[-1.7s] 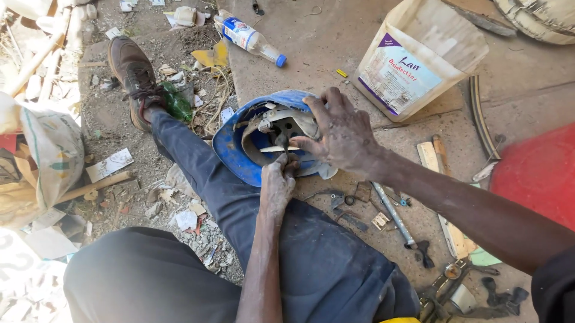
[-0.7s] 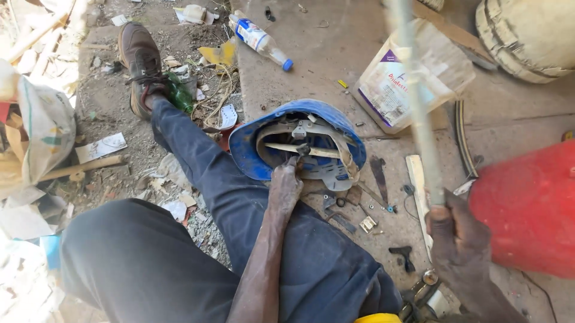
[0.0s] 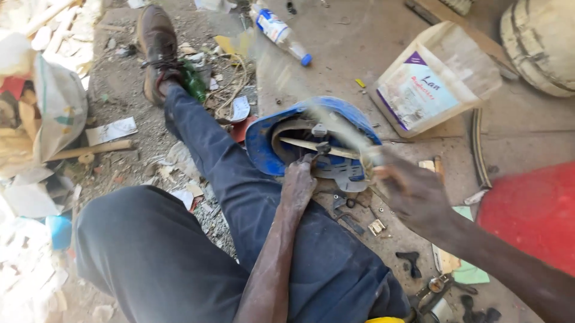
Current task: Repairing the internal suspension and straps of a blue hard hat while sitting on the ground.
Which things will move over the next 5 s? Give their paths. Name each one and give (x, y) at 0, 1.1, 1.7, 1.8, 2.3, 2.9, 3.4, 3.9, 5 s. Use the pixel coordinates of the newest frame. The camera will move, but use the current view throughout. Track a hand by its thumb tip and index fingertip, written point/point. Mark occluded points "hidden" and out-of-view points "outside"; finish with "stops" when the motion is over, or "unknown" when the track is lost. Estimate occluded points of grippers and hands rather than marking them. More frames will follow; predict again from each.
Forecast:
long grey metal rod: (328, 121) (283, 72) (283, 107) (263, 68) (306, 120) (414, 176) (425, 195) stops
bent dark metal bar: hidden hidden hidden hidden hidden hidden (408, 318) (465, 303) (395, 150)
thin metal rod with black head: (317, 155) (310, 153) (316, 155) (314, 152) (304, 159) (307, 146) (306, 144) (301, 142) (307, 152)
left hand: (313, 166)/(318, 162) (306, 170)/(315, 161) (305, 169)/(314, 159) (306, 170)/(315, 159) (301, 169)/(313, 155) (319, 160)/(315, 167) (316, 160)/(311, 167) (316, 157)/(310, 166) (306, 169)/(307, 164)
right hand: (378, 170)/(371, 152) (361, 145)/(351, 123) (345, 141)/(336, 129) (347, 136)/(341, 127) (353, 164)/(347, 164) (413, 233)/(418, 230) (424, 306)/(432, 306) (457, 308)/(449, 308) (436, 196)/(431, 159)

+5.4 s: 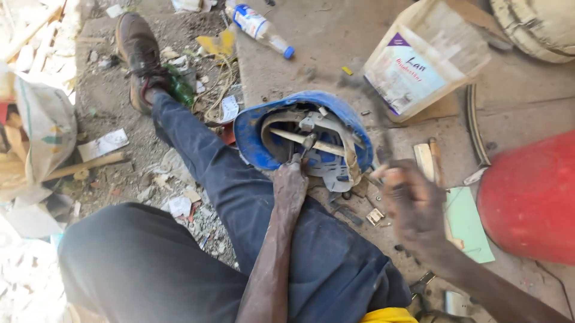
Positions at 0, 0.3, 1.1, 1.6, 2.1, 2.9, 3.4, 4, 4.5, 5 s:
bent dark metal bar: (382, 130) (335, 123) (356, 125) (488, 287) (470, 285) (445, 283) stops
short grey metal pipe: outside outside outside outside outside outside (568, 305) (383, 150) (338, 127) (337, 114)
thin metal rod with black head: (305, 149) (302, 148) (293, 147) (269, 139) hidden hidden (291, 146) (297, 145) (301, 147) (310, 144)
left hand: (302, 164)/(305, 162) (305, 164)/(309, 160) (298, 164)/(299, 163) (295, 154)/(291, 159) (308, 159)/(305, 162) (289, 154)/(285, 156) (296, 156)/(293, 157) (301, 161)/(305, 161) (300, 161)/(303, 159) (300, 166)/(303, 158)
right hand: (392, 170)/(375, 170) (359, 168)/(351, 174) (379, 181)/(372, 197) (464, 307)/(466, 303) (404, 253)/(404, 239) outside (556, 310)/(566, 295) (387, 182)/(381, 185) (351, 156)/(350, 130) (353, 146)/(352, 108)

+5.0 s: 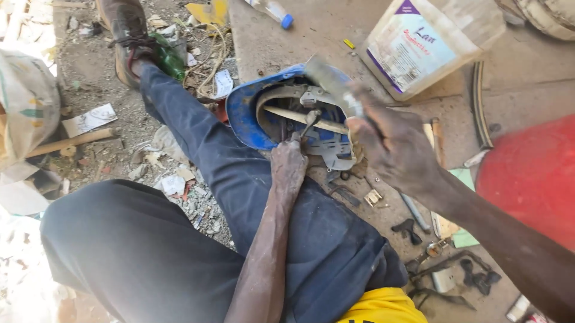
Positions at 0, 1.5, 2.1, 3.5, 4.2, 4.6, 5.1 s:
blue hard hat: (295, 112) (295, 112) (295, 112) (295, 112) (295, 112) (305, 102) (312, 105)
short grey metal pipe: (337, 92) (442, 92) (348, 86) (376, 203) stops
thin metal rod with black head: (307, 127) (307, 131) (301, 136) (258, 132) (245, 162) (299, 167) (298, 160)
small dark knife: (402, 146) (402, 146) hidden (396, 141) (306, 121) (317, 117) (321, 109)
left hand: (297, 150)/(301, 141) (295, 155)/(299, 146) (299, 148)/(300, 146) (287, 138)/(296, 143) (287, 148)/(299, 154) (336, 160)/(342, 172) (272, 133)/(253, 142)
right hand: (354, 126)/(353, 84) (425, 133)/(425, 123) (339, 126)/(346, 121) (398, 141)/(400, 137) (304, 124)/(308, 134) (321, 124)/(321, 132) (324, 113)/(323, 120)

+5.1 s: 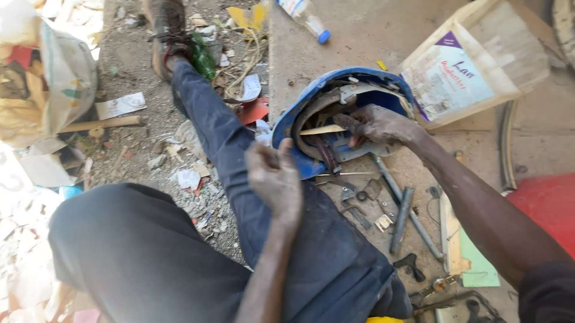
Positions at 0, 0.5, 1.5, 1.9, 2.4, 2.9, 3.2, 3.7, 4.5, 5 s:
blue hard hat: (343, 119) (336, 111) (339, 118) (336, 114) (335, 118) (332, 112) stops
small dark knife: (349, 123) (331, 151) (334, 158) (343, 153) (344, 161) (348, 155) (369, 163) (355, 155) (352, 163) (346, 155)
tapered wooden stick: (328, 129) (338, 120) (338, 118) (335, 106) (337, 111) (329, 107) (330, 105) stops
left hand: (299, 140)/(279, 146) (300, 141)/(293, 148) (302, 146)/(299, 158) (305, 148)/(302, 157) (306, 148)/(303, 159) (309, 152)/(305, 163) (306, 152)/(308, 165) (308, 152)/(309, 168) (303, 146)/(305, 165) (306, 148)/(303, 154)
right hand: (352, 128)/(350, 135) (341, 167)/(344, 167) (337, 174)/(328, 177) (355, 182)/(357, 170) (356, 176)/(353, 166) (345, 165)/(342, 172) (381, 161)/(375, 159) (372, 151)/(375, 152) (363, 168)/(367, 167) (363, 159)/(370, 164)

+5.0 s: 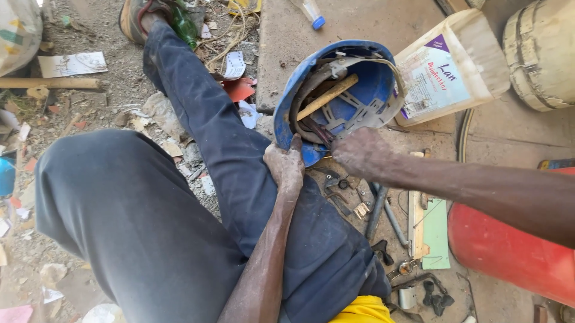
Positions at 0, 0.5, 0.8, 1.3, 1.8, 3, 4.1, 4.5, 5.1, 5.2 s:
blue hard hat: (338, 99) (328, 87) (330, 91) (337, 98) (334, 97) (321, 96) (321, 87) (318, 87) (315, 89) (314, 79)
small dark knife: (331, 148) (324, 151) (330, 144) (316, 157) (332, 143) (317, 146) (302, 133) (298, 131) (295, 133) (300, 129)
tapered wooden stick: (327, 97) (313, 85) (316, 89) (316, 102) (320, 94) (313, 94) (319, 93) (316, 94) (315, 93) (315, 86)
left hand: (296, 136)/(290, 143) (289, 135)/(290, 147) (291, 135)/(291, 147) (291, 141)/(291, 149) (290, 141)/(283, 151) (280, 133)/(277, 143) (273, 98)/(255, 87) (270, 98)/(254, 86) (266, 98)/(255, 92) (266, 100)/(251, 92)
right hand: (347, 152)/(352, 157) (331, 165)/(336, 168) (349, 165)/(346, 163) (334, 160)/(340, 170) (331, 151)/(335, 154) (325, 149)/(329, 156) (301, 149)/(316, 140) (299, 145)/(313, 145) (299, 145)/(305, 137) (303, 138)/(313, 133)

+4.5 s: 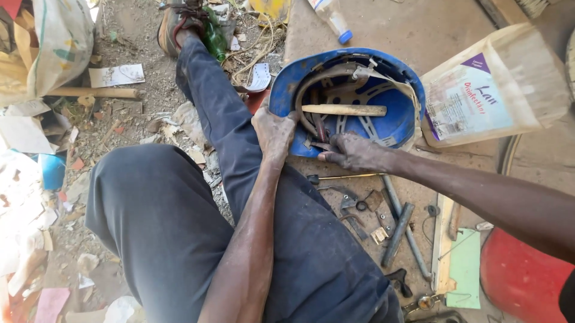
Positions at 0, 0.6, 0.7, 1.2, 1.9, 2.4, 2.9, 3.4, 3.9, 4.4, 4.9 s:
blue hard hat: (347, 103) (344, 104) (343, 94) (360, 113) (368, 114) (366, 130) (351, 132) (328, 113) (327, 112) (333, 115) (345, 116)
small dark knife: (323, 146) (319, 147) (325, 144) (328, 104) (327, 128) (325, 161) (313, 158) (316, 174) (315, 155) (314, 171) (313, 151)
tapered wooden stick: (344, 109) (343, 109) (344, 102) (372, 107) (371, 90) (356, 111) (342, 131) (329, 109) (325, 105) (330, 111) (335, 108)
left hand: (296, 111)/(282, 99) (292, 111)/(283, 104) (292, 114)/(278, 104) (308, 112)/(283, 85) (321, 97)/(319, 94) (351, 133)/(328, 87) (326, 131)/(314, 87) (284, 116)/(289, 123) (293, 146)/(293, 141) (305, 149)/(304, 150) (310, 151)/(303, 144)
right hand: (322, 161)/(337, 161) (323, 161)/(329, 152) (327, 155)/(338, 149) (326, 114)/(339, 117) (329, 132)/(325, 141) (326, 162)/(318, 169) (313, 167)/(312, 167) (318, 180)/(316, 183) (334, 167)/(330, 167) (325, 180)/(321, 186) (321, 156)/(320, 160)

